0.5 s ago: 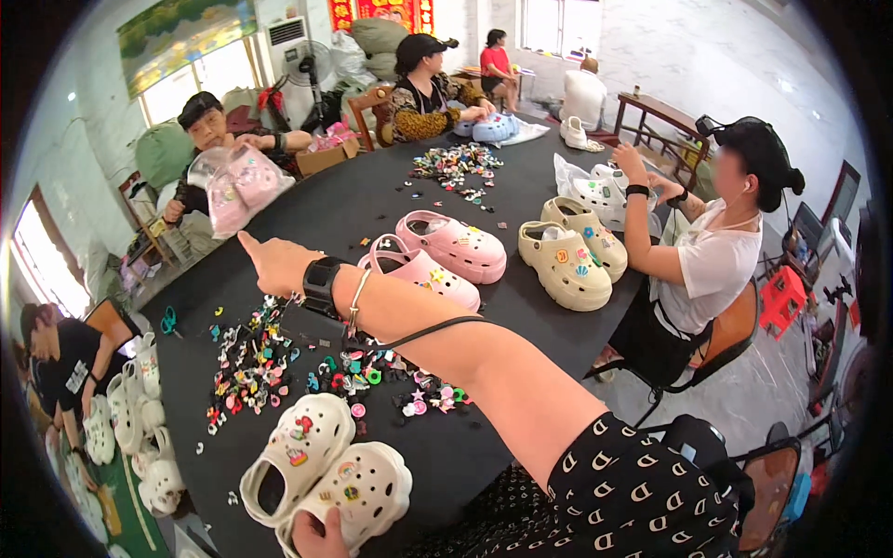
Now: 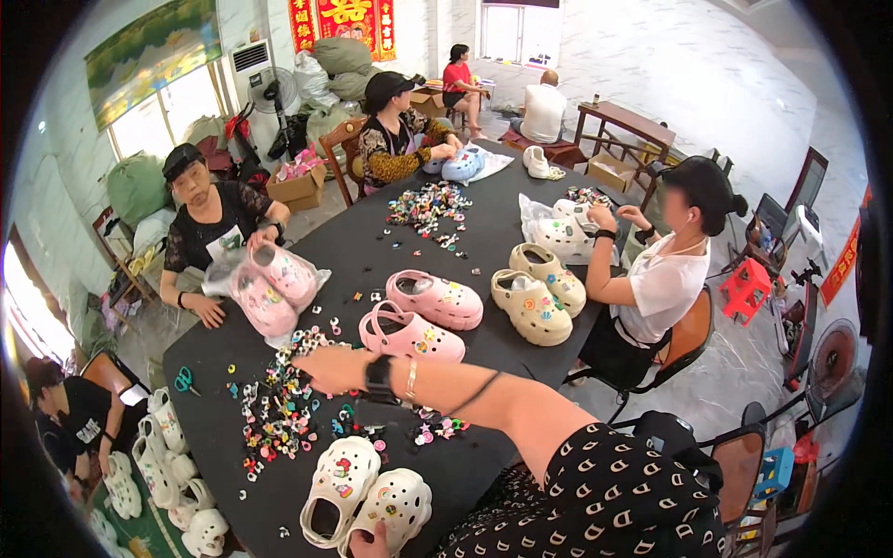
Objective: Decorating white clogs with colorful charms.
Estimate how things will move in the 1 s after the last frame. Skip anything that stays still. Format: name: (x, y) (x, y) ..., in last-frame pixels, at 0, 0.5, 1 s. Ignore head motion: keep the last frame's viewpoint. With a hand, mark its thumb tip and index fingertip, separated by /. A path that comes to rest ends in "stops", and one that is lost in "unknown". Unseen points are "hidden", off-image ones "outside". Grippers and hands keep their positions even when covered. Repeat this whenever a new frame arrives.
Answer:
left hand: (381, 522)/(367, 525) (374, 545)/(376, 522) (369, 508)/(369, 514)
right hand: (318, 383)/(298, 362) (450, 458)/(439, 445) (478, 464)/(470, 455)

